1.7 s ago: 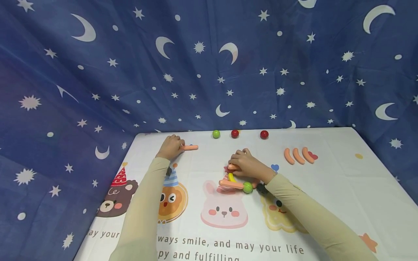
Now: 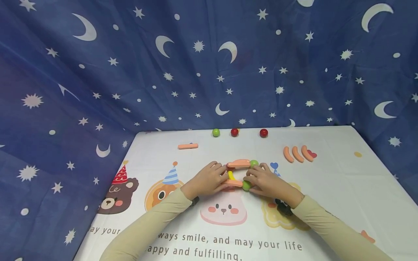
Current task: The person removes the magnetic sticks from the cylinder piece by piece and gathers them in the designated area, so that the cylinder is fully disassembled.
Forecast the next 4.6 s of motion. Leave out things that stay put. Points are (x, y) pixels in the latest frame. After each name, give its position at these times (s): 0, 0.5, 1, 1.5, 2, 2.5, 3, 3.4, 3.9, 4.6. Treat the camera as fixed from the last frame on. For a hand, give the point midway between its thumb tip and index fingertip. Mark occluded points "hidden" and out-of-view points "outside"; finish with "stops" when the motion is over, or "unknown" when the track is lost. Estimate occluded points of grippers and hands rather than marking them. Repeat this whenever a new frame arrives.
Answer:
straight pink magnetic stick: (231, 183) (232, 184) (231, 184) (230, 182) (221, 173) (202, 159) (191, 152) stops
left hand: (227, 181) (226, 182) (226, 182) (223, 177) (212, 172) (194, 160) (185, 151) (183, 151) stops

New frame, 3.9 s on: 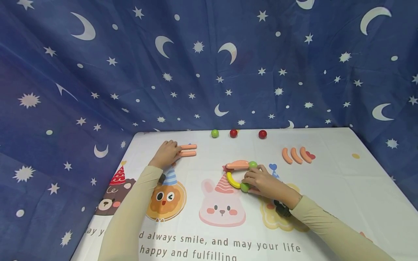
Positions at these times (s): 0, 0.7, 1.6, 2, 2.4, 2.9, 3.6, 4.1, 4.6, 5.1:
left hand: (182, 153) (179, 152) (199, 153) (223, 163) (229, 167) (231, 166) (232, 167) stops
right hand: (244, 188) (244, 188) (254, 171) (252, 166) stops

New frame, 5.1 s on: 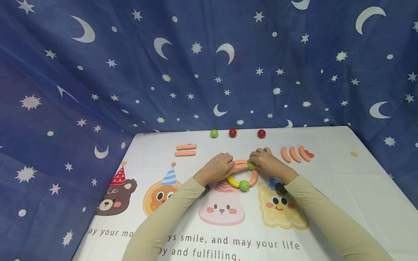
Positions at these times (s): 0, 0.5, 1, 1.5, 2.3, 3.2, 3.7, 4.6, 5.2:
straight pink magnetic stick: (238, 166) (236, 167) (238, 167) (228, 164) (192, 160) (184, 160) stops
left hand: (232, 168) (229, 168) (229, 168) (218, 163) (185, 160) (178, 160) (179, 161) (187, 162) (220, 173)

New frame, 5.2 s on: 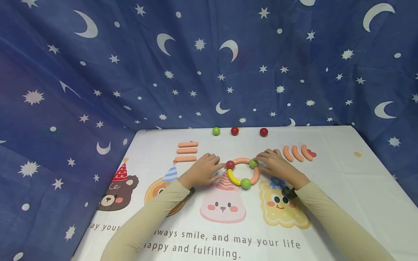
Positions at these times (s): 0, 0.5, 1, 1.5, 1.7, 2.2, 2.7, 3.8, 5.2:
curved pink magnetic stick: (256, 176) (255, 179) (254, 181) (254, 181) (253, 182) (254, 183) (257, 184) (264, 179) (319, 152)
left hand: (222, 171) (240, 180) (245, 182) stops
right hand: (255, 165) (255, 179) (254, 183) (253, 181) (252, 180) (253, 182) (255, 184) (270, 180) (323, 159)

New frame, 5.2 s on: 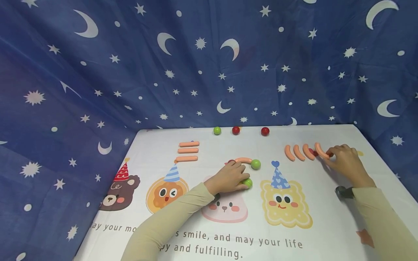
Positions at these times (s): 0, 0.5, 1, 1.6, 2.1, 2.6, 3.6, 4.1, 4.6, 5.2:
green magnetic ball: (256, 165) (256, 165) (256, 165) (256, 165) (256, 165) (256, 165) (248, 162) (248, 162) (239, 162) (239, 162)
curved yellow magnetic stick: hidden hidden hidden hidden hidden (237, 180) (240, 185) (239, 183) (243, 187) (243, 187)
curved pink magnetic stick: (244, 159) (244, 159) (244, 159) (244, 159) (244, 159) (244, 159) (238, 161) (238, 161) (231, 163) (232, 164)
left hand: (246, 183) (246, 183) (246, 184) (246, 183) (246, 183) (238, 179) (234, 183) (231, 179) (234, 187) (234, 187)
right hand: (325, 158) (323, 156) (321, 158) (319, 155) (303, 154) (271, 167) (247, 186) (249, 183) (251, 179) (252, 179)

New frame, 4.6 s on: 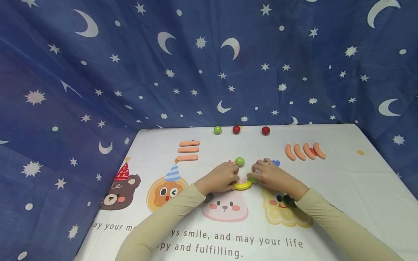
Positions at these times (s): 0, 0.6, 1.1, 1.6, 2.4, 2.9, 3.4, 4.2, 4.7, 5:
green magnetic ball: (253, 180) (253, 179) (259, 176) (263, 174) (260, 152) (264, 137) (263, 132) stops
right hand: (252, 178) (253, 179) (257, 178) (263, 173) (261, 151) (264, 150) (254, 175) (246, 186) stops

